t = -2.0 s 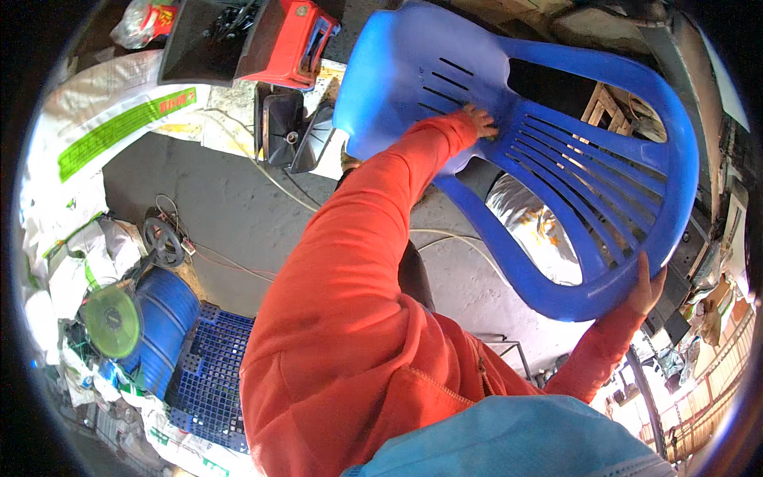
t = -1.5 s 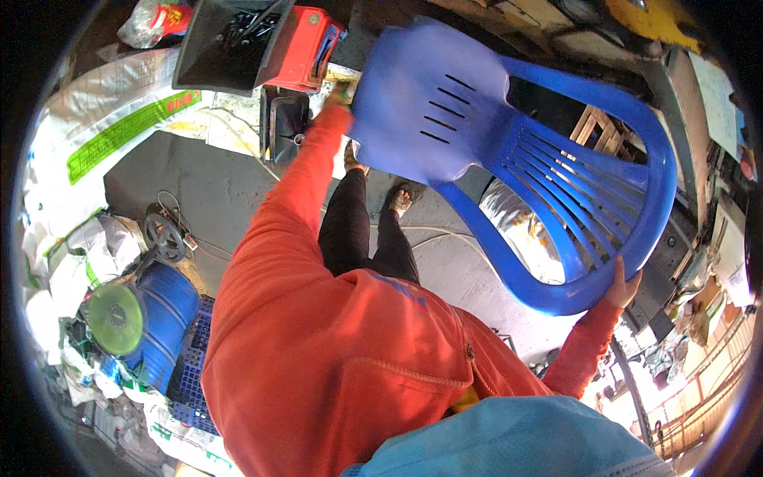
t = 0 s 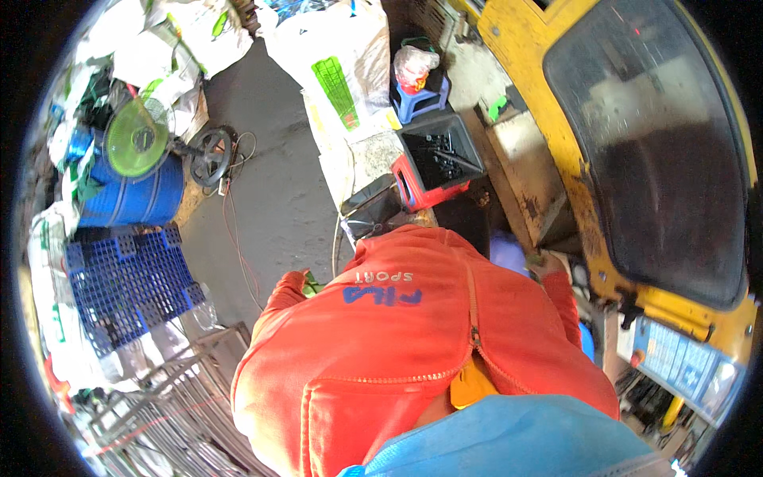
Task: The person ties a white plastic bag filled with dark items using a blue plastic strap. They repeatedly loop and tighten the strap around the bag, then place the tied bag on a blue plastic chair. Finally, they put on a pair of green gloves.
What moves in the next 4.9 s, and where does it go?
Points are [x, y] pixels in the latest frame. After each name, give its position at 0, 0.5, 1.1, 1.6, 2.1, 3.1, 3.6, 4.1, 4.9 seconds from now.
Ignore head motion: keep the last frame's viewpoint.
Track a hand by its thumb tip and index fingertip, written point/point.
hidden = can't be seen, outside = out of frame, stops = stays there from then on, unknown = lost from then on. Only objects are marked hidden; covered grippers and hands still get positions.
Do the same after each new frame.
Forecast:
blue plastic chair: [510, 253] [480, 263] [451, 271] [437, 248] [448, 232] [448, 232] [448, 232] [448, 232] [433, 237]
green work glove with yellow cuff: [311, 284] [352, 282] [411, 278] [380, 251] [393, 231] [380, 220] [378, 219] [399, 248] hidden
yellow sliding machine door with window: [632, 155] [632, 155] [632, 155] [632, 155] [632, 155] [630, 160] hidden hidden [558, 99]
left hand: [315, 276]/[311, 275] [415, 247]/[410, 248] [395, 256]/[404, 257] [356, 254]/[366, 244] [373, 230]/[383, 219] [374, 222]/[373, 215] [366, 211]/[368, 215] [399, 236]/[398, 234] [430, 248]/[421, 244]
right hand: [531, 269]/[538, 258] [488, 218]/[485, 213] [472, 258]/[466, 253] [461, 240]/[455, 236] [447, 174]/[445, 159] [668, 319]/[676, 308] unknown

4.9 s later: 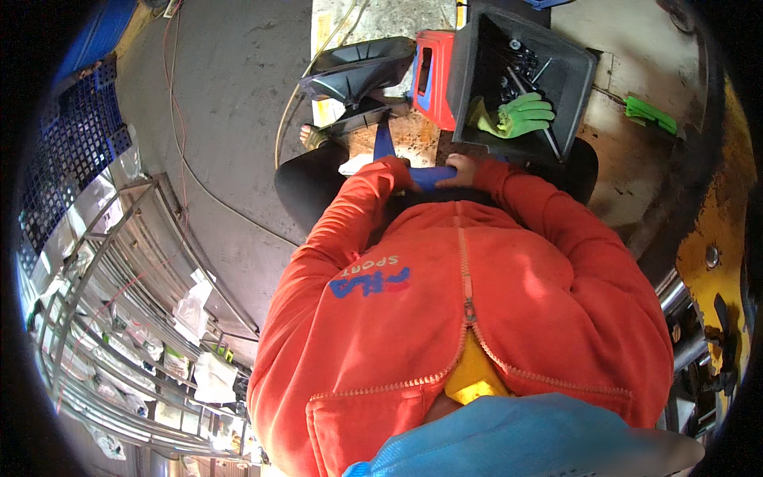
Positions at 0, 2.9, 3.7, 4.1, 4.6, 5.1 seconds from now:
blue plastic chair: [427, 175] [464, 191] stops
green work glove with yellow cuff: hidden [360, 139] [360, 125] [355, 134] [355, 114] [352, 142]
yellow sliding machine door with window: [715, 227] [715, 227] hidden hidden [678, 330] [662, 337]
left hand: [415, 192]/[405, 172] [344, 123]/[360, 116] [344, 110]/[362, 106] [340, 117]/[358, 114] [334, 98]/[350, 93] [343, 134]/[356, 122]

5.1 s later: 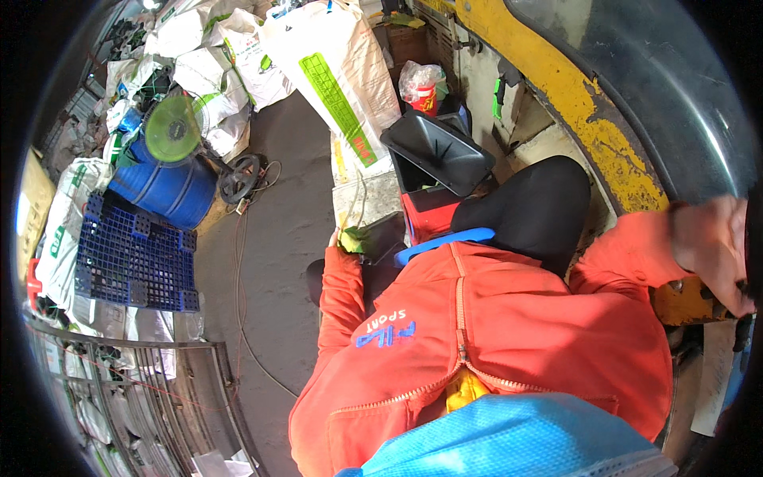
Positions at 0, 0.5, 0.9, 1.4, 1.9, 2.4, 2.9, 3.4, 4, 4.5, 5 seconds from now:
green work glove with yellow cuff: [352, 240] [396, 183] [425, 171] [422, 136] [412, 131] [439, 145] [444, 139] [435, 205] [452, 142] [441, 140] [462, 170]
yellow sliding machine door with window: [615, 88] [584, 86] stops
left hand: [343, 231]/[351, 225] [386, 190]/[382, 165] [409, 177]/[399, 157] [392, 128]/[397, 124] [399, 122]/[393, 120] [437, 99]/[428, 83] [328, 30]/[345, 15] [353, 72]/[370, 62] [458, 128]/[453, 123] [432, 148]/[434, 147] [452, 164]/[452, 168]

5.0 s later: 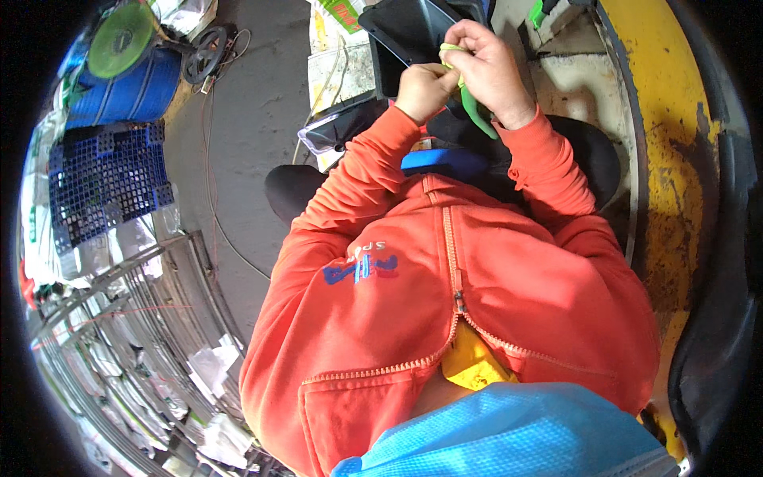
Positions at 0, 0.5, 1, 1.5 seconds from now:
green work glove with yellow cuff: [466, 89] [430, 32] [410, 34] [421, 36]
left hand: [455, 74]/[453, 77] [395, 31]/[421, 21] [389, 37]/[411, 25] [406, 9]/outside
right hand: [439, 54]/[440, 48] [414, 85]/[415, 80] [402, 100]/[394, 95] [404, 119]/[390, 109]

